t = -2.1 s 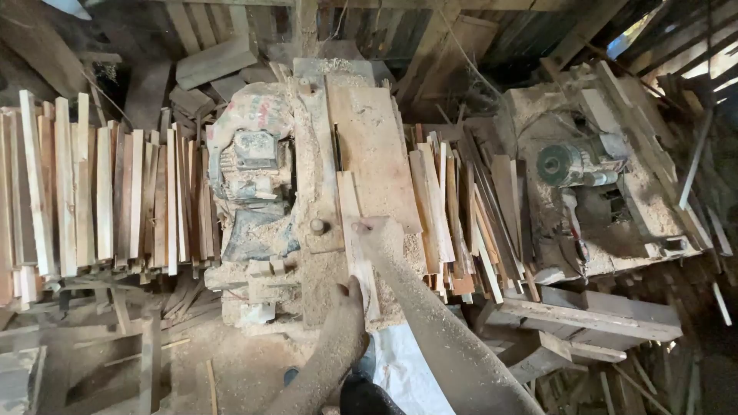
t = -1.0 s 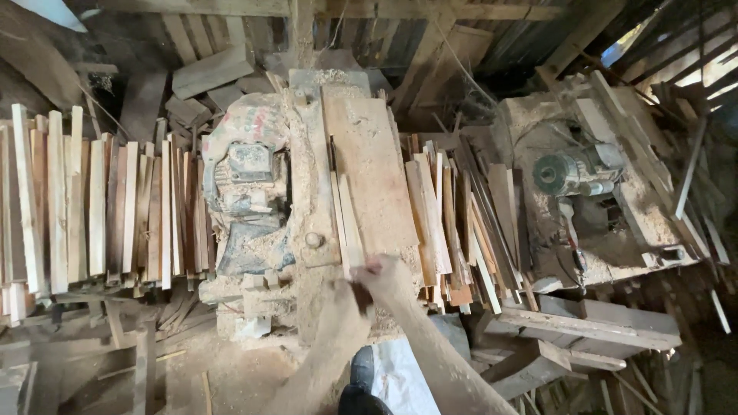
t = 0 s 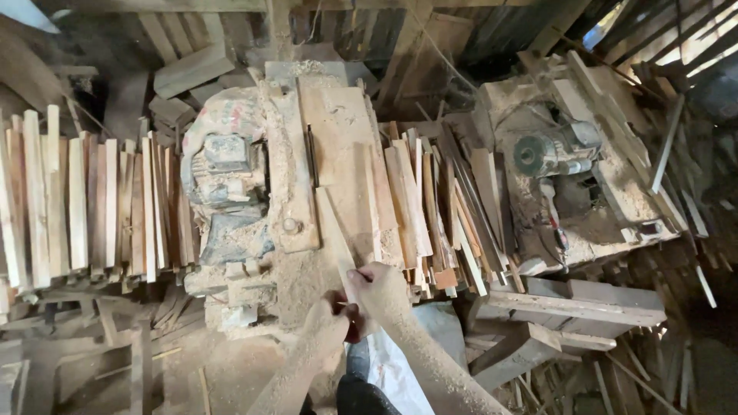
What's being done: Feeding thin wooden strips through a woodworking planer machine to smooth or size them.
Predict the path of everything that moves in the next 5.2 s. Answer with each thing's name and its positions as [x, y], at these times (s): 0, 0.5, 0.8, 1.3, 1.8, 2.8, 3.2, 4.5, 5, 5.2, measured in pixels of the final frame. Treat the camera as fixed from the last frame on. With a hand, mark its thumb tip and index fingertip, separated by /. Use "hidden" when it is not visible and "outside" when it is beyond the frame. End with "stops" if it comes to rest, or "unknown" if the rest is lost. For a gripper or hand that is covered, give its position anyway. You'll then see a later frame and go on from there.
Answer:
pale wooden slat: [339, 250] [328, 249] [326, 241] [323, 219] [320, 200] [323, 217] [338, 273] [326, 224] [322, 196] [320, 184]
left hand: [351, 309]/[357, 304] [339, 348]/[329, 294] [333, 342]/[332, 289] [340, 311]/[332, 277] [330, 284]/[334, 256] [344, 282]/[319, 258] [328, 294]/[326, 305] [336, 319]/[328, 265] [324, 279]/[323, 237] [327, 256]/[322, 223]
right hand: [353, 273]/[354, 284] [321, 255]/[328, 252] [324, 249]/[326, 264] [320, 226]/[322, 229] [329, 239]/[328, 242] [338, 252]/[338, 269] [336, 279]/[328, 268] [322, 215]/[324, 220] [328, 228]/[327, 225] [324, 213]/[324, 209]

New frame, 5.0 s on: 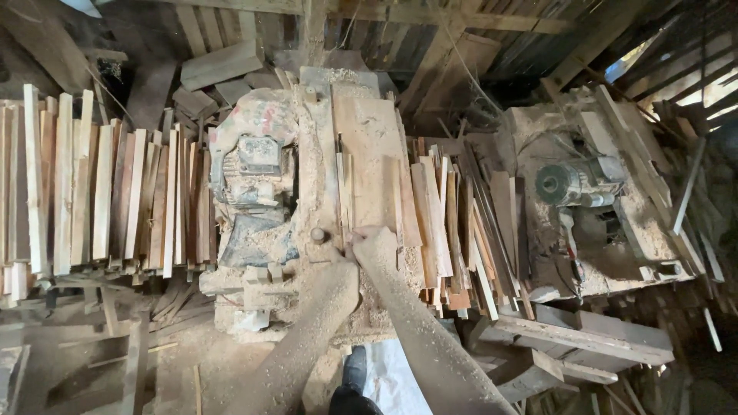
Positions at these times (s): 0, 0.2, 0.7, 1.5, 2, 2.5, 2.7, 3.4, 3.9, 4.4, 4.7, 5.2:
pale wooden slat: [346, 205] [345, 193] [349, 253] [385, 225] [247, 215] [161, 196] [166, 204] [164, 221] stops
thin pale wooden strip: [398, 210] [398, 210] [398, 210] [399, 219] [237, 217] [151, 198] [156, 203] [151, 216] stops
yellowish wooden slat: hidden hidden hidden hidden hidden hidden hidden [416, 212] [426, 220] [385, 260] [360, 276] [353, 260]
left hand: [342, 289]/[344, 246] [346, 266]/[343, 232] [358, 328]/[352, 306] [396, 286]/[385, 271] [252, 278]/[243, 255] [171, 261]/[160, 247] [170, 263]/[166, 254] [345, 257]/[347, 243] [410, 275]/[404, 262] [382, 316]/[380, 305] [371, 351]/[364, 322] [343, 353]/[354, 299]
right hand: [348, 237]/[347, 235] [347, 222]/[347, 218] [352, 282]/[363, 293] [402, 277]/[403, 272] [258, 283]/[262, 271] [171, 265]/[171, 260] [179, 260]/[171, 246] [367, 239]/[363, 237] [419, 256]/[424, 256] [392, 258]/[398, 267] [362, 252]/[367, 270] [352, 239]/[353, 240]

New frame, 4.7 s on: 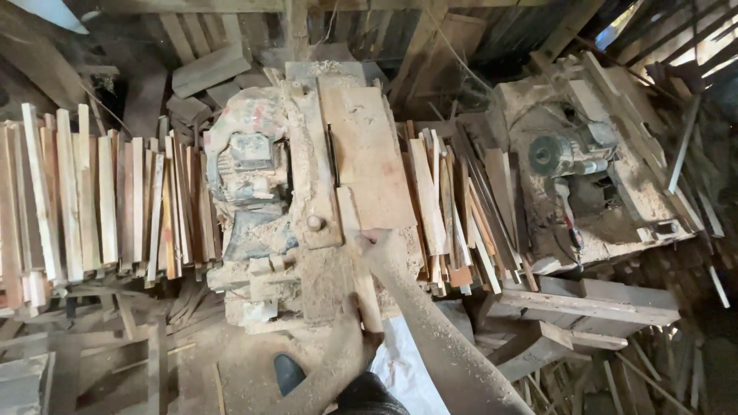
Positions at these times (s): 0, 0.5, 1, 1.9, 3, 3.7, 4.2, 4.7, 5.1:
yellowish wooden slat: [359, 258] [352, 243] [344, 216] [340, 191] [354, 253] [347, 221] [341, 188] [339, 172] [350, 246]
left hand: [376, 329]/[367, 302] [349, 334]/[356, 281] [356, 297]/[350, 252] [355, 266]/[344, 235] [373, 333]/[344, 285] [348, 313]/[351, 257] [344, 263]/[347, 254] [349, 242]/[343, 215] [354, 308]/[354, 304]
right hand: [359, 235]/[366, 252] [349, 224]/[351, 225] [354, 246]/[357, 255] [346, 227]/[347, 229] [346, 233]/[351, 252] [348, 217]/[348, 221] [346, 221]/[347, 220] [344, 210]/[346, 211] [352, 289]/[353, 290]

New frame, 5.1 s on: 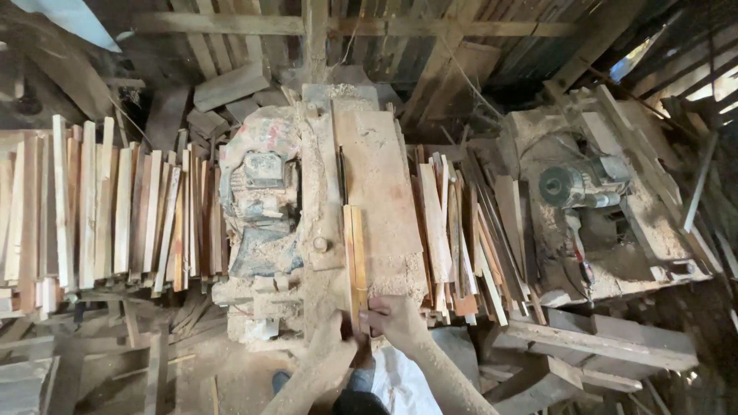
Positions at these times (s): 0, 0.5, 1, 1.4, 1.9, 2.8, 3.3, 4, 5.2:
yellowish wooden slat: [356, 267] [220, 228] [168, 225] [163, 231] stops
reddish-brown wooden slat: hidden hidden hidden hidden [431, 217] [423, 233] [375, 274] [363, 261] [355, 199]
left hand: [356, 331]/[357, 327] [216, 281]/[207, 274] [177, 292]/[166, 265] [197, 267]/[201, 239] [404, 262]/[397, 238] [427, 274]/[418, 264] [373, 330]/[371, 319] [362, 332]/[361, 292] [353, 277]/[349, 240]
right hand: [356, 311]/[356, 312] [225, 264]/[237, 255] [191, 264]/[190, 250] [206, 248]/[209, 233] [422, 237]/[429, 231] [436, 249]/[434, 246] [376, 264]/[391, 277] [362, 250]/[367, 263] [359, 230]/[363, 226]

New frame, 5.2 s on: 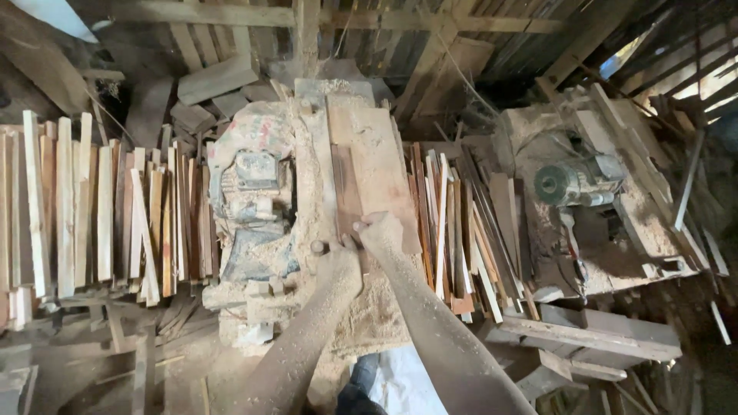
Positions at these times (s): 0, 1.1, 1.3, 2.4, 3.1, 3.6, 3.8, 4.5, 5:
reddish-brown wooden slat: [347, 202] [366, 293] [358, 286] [347, 210] [378, 275] [390, 261] [367, 285] [350, 259] [345, 230]
left hand: [347, 282]/[342, 245] [362, 352]/[359, 337] [370, 367]/[354, 336] [345, 282]/[348, 249] [374, 329]/[366, 317] [385, 304]/[387, 292] [368, 325]/[367, 319] [368, 367]/[352, 306] [350, 317]/[349, 272]
right hand: [352, 234]/[356, 230] [366, 270]/[388, 287] [357, 264]/[357, 265] [349, 233]/[351, 229] [380, 289]/[387, 296] [394, 279]/[398, 295] [368, 286]/[366, 291] [348, 250]/[346, 247] [348, 261]/[348, 269]

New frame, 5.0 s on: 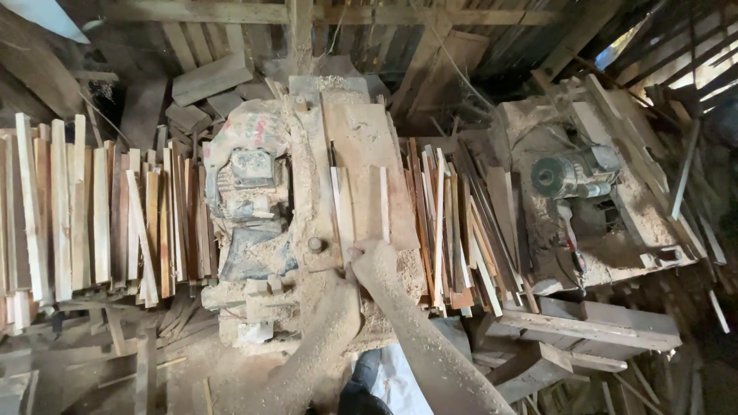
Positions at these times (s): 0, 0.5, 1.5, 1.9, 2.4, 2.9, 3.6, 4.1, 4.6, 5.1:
reddish-brown wooden slat: [344, 221] [338, 193] [357, 281] [351, 269] [349, 235] [344, 207] [339, 193] [352, 271] [379, 236] [317, 218]
thin pinkish-white wooden strip: [384, 212] [384, 212] [384, 212] [384, 212] [384, 212] [384, 212] [384, 212] [384, 212] [384, 212] [326, 217]
thin brown wooden offcut: hidden hidden hidden hidden hidden hidden hidden [362, 272] [496, 199] [468, 208]
left hand: [350, 308]/[348, 264] [346, 273]/[342, 241] [343, 317]/[349, 316] [357, 364]/[351, 296] [351, 321]/[351, 272] [347, 282]/[343, 241] [343, 264]/[336, 226] [362, 325]/[354, 322] [380, 299]/[377, 287] [326, 295]/[322, 280]
right hand: [347, 253]/[347, 261] [344, 233]/[344, 232] [353, 260]/[358, 256] [348, 249]/[349, 251] [346, 265]/[353, 261] [339, 239]/[343, 237] [335, 217]/[338, 214] [360, 300]/[378, 315] [406, 260]/[409, 269] [329, 282]/[329, 279]

